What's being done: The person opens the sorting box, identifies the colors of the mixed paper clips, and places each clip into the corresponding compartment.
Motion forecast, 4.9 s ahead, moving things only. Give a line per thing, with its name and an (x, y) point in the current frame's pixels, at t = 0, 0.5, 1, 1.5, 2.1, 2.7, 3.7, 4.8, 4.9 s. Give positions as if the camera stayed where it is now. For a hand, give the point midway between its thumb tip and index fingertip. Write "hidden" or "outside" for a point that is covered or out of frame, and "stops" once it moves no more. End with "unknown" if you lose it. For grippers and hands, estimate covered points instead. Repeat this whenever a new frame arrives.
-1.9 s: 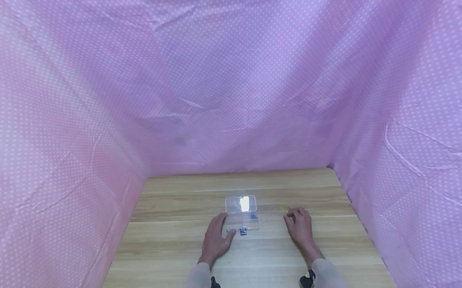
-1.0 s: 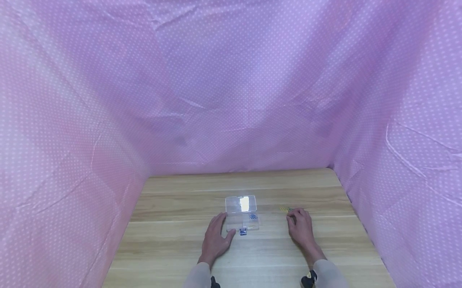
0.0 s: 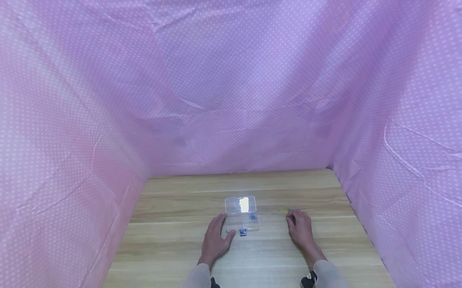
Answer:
yellow paper clip: hidden (287, 215) (285, 214) (280, 213) (267, 216) (257, 219) (252, 222) (252, 228) (252, 228)
right hand: (287, 220) (286, 220) (285, 217) (280, 215) (266, 220) (255, 224) (250, 226) (260, 222) (263, 221)

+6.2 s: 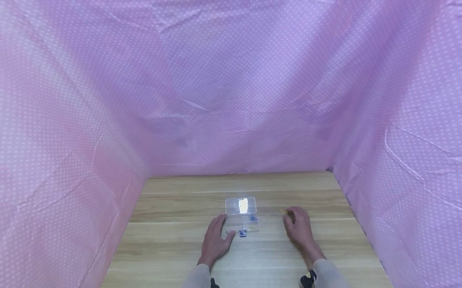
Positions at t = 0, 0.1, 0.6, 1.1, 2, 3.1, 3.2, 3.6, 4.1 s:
yellow paper clip: hidden hidden hidden hidden (286, 214) (285, 213) (284, 212) (280, 213) (273, 215)
right hand: (285, 215) (285, 215) (285, 215) (286, 213) (286, 214) (285, 215) (285, 216) (280, 217) (273, 218)

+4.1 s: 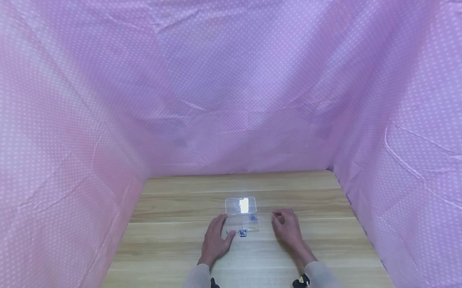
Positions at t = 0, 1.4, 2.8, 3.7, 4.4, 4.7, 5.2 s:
yellow paper clip: (273, 214) (254, 221) hidden (254, 226) stops
right hand: (272, 218) (253, 225) (254, 221) (275, 213) (284, 211) stops

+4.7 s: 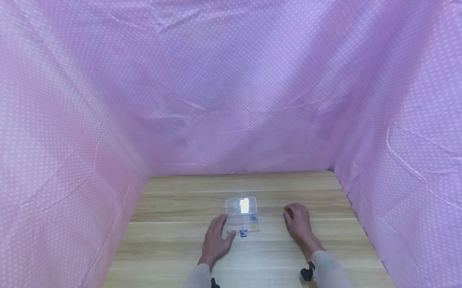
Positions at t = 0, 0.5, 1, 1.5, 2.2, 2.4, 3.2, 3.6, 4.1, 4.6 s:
yellow paper clip: hidden (284, 211) (285, 211) (285, 211) (283, 211) (280, 212) (269, 213) (260, 217) (255, 221) (254, 223)
right hand: (284, 213) (284, 213) (285, 214) (285, 215) (283, 214) (280, 214) (270, 217) (260, 221) (253, 224) (251, 226)

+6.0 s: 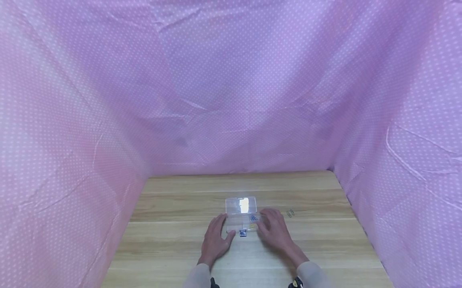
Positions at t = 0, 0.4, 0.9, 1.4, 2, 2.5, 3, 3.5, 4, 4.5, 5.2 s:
yellow paper clip: (281, 212) (281, 212) (281, 212) (281, 212) (281, 212) (279, 212) (279, 212) (280, 212) (278, 212) (274, 212) (265, 215)
right hand: (258, 219) (268, 217) (276, 214) (278, 214) (278, 215) (278, 215) (278, 217) (280, 216) (278, 215) (274, 215) (264, 219)

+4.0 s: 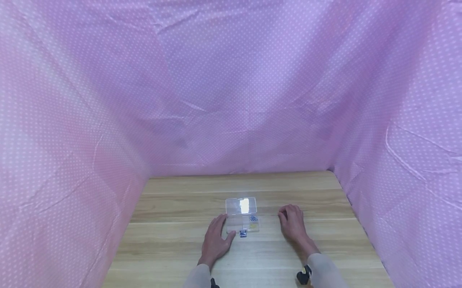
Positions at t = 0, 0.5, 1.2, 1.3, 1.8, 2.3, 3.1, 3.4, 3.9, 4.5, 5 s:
yellow paper clip: (278, 213) (274, 213) (265, 215) (263, 216) (256, 221) (252, 223) hidden hidden (253, 226) stops
right hand: (279, 215) (275, 215) (265, 220) (263, 220) (255, 225) (251, 227) (250, 226) (252, 224) (258, 221) (274, 217) (286, 213)

